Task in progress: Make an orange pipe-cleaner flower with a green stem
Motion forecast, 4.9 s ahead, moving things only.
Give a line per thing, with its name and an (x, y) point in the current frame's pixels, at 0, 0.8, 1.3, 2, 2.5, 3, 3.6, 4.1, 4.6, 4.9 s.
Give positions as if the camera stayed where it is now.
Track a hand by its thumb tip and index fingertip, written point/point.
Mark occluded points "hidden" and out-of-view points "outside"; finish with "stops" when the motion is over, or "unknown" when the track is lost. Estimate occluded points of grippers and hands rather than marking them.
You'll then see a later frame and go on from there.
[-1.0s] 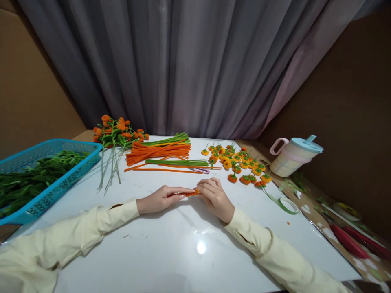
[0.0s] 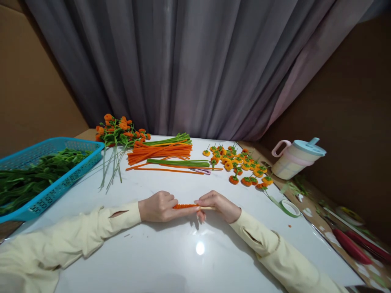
wooden stick wrapped with orange pipe cleaner: (189, 207) (191, 195) (192, 192) (187, 187) (188, 184) (188, 185) (191, 197) (191, 201) (191, 206) (189, 203)
left hand: (178, 207)/(198, 205) (184, 198)/(193, 194) (182, 200)/(193, 189) (185, 189)/(191, 185) (185, 185)/(190, 183) (185, 186)/(191, 183) (186, 198)/(194, 198) (190, 200)/(194, 201) (187, 209)/(197, 205) (186, 207)/(194, 201)
right hand: (194, 201)/(197, 216) (198, 196)/(194, 198) (196, 193)/(193, 200) (202, 184)/(209, 201) (203, 202)/(194, 201) (200, 203)/(201, 214) (199, 198)/(195, 197) (194, 201)/(195, 204) (195, 207)/(198, 207) (195, 203)/(195, 205)

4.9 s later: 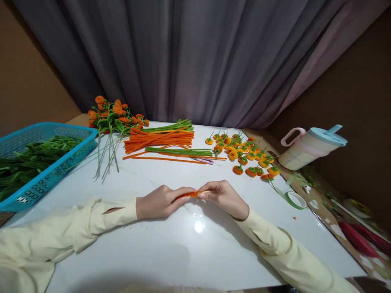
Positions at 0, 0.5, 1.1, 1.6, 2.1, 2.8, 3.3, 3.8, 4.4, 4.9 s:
red-handled pliers: (356, 235) (356, 235) (356, 235) (356, 235) (356, 235) (360, 234) (361, 234) (336, 243) (216, 218) (216, 218)
left hand: (188, 199)/(197, 192) (196, 197)/(193, 206) (195, 192)/(190, 199) (196, 193)/(188, 195) (197, 193)/(191, 198) (197, 191)/(193, 200) (197, 192)/(194, 197) (196, 191)/(191, 197) (195, 194)/(191, 201) (195, 195)/(191, 202)
right hand: (197, 196)/(198, 197) (199, 195)/(200, 200) (198, 198)/(196, 197) (197, 200)/(196, 199) (199, 194)/(194, 198) (327, 206)/(326, 203) (338, 223)/(366, 235) (316, 240)/(298, 223) (217, 223)/(217, 213) (215, 222)/(217, 212)

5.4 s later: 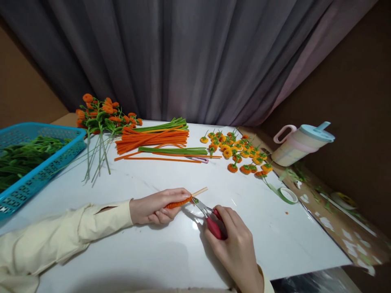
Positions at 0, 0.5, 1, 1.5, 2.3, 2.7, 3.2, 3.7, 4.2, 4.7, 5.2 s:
wooden stick wrapped with orange pipe cleaner: (185, 201) (188, 206) (178, 181) (178, 180) (179, 181) (179, 183) stops
red-handled pliers: (210, 218) (212, 214) (199, 183) stops
left hand: (190, 195)/(186, 202) (193, 197)/(189, 207) (181, 175)/(176, 182) (180, 175)/(175, 183) (181, 176)/(176, 183) (179, 181)/(175, 187) (181, 180)/(173, 188) (179, 181)/(172, 190) (181, 181)/(181, 185) (180, 181)/(179, 185) (181, 181)/(183, 184)
right hand: (214, 222)/(212, 212) (222, 219)/(217, 219) (208, 185)/(205, 186) (208, 184)/(203, 184) (207, 184)/(203, 185) (200, 183)/(200, 183) (202, 183)/(202, 182) (202, 182)/(202, 182) (200, 181)/(202, 182) (202, 183)/(201, 183) (203, 184)/(201, 184)

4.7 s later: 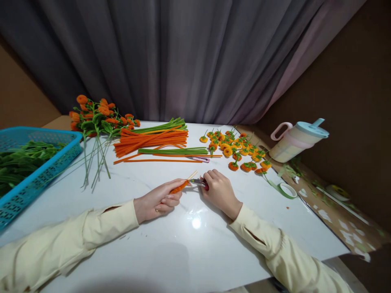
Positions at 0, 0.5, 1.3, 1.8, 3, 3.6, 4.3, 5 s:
wooden stick wrapped with orange pipe cleaner: (183, 186) (184, 186) (183, 186) (182, 186) (183, 187) (184, 187) (184, 190) (184, 196)
red-handled pliers: (202, 183) (202, 184) (204, 182) (202, 183) (204, 186) (205, 189) (328, 189) (334, 198)
left hand: (184, 182)/(183, 187) (184, 183)/(186, 185) (183, 182)/(185, 186) (184, 182)/(185, 185) (187, 180)/(186, 186) (188, 179)/(188, 185) (187, 183)/(193, 188) (191, 189)/(189, 199)
right hand: (204, 183)/(203, 183) (206, 184)/(204, 184) (207, 183)/(206, 183) (207, 184)/(206, 184) (207, 187)/(206, 186) (202, 194)/(214, 206) (315, 190)/(326, 202) (324, 197)/(333, 204)

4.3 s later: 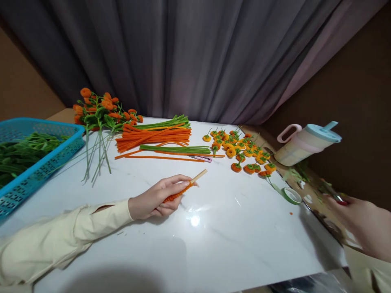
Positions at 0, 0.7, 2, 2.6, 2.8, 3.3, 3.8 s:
wooden stick wrapped with orange pipe cleaner: (185, 189) (184, 196) (188, 212) (189, 216) (189, 218) (187, 208) (186, 202)
red-handled pliers: (337, 197) (342, 207) (368, 224) (368, 224) (368, 224) (368, 224) hidden
left hand: (188, 183)/(193, 188) (192, 189)/(189, 198) (197, 204)/(190, 223) (198, 208)/(186, 227) (198, 210)/(185, 225) (196, 203)/(183, 216) (194, 195)/(182, 208)
right hand: (323, 197)/(334, 210) (332, 205)/(341, 212) (204, 215)/(195, 214) (201, 218)/(196, 222) (200, 218)/(197, 225) (200, 213)/(194, 204) (303, 182)/(314, 191)

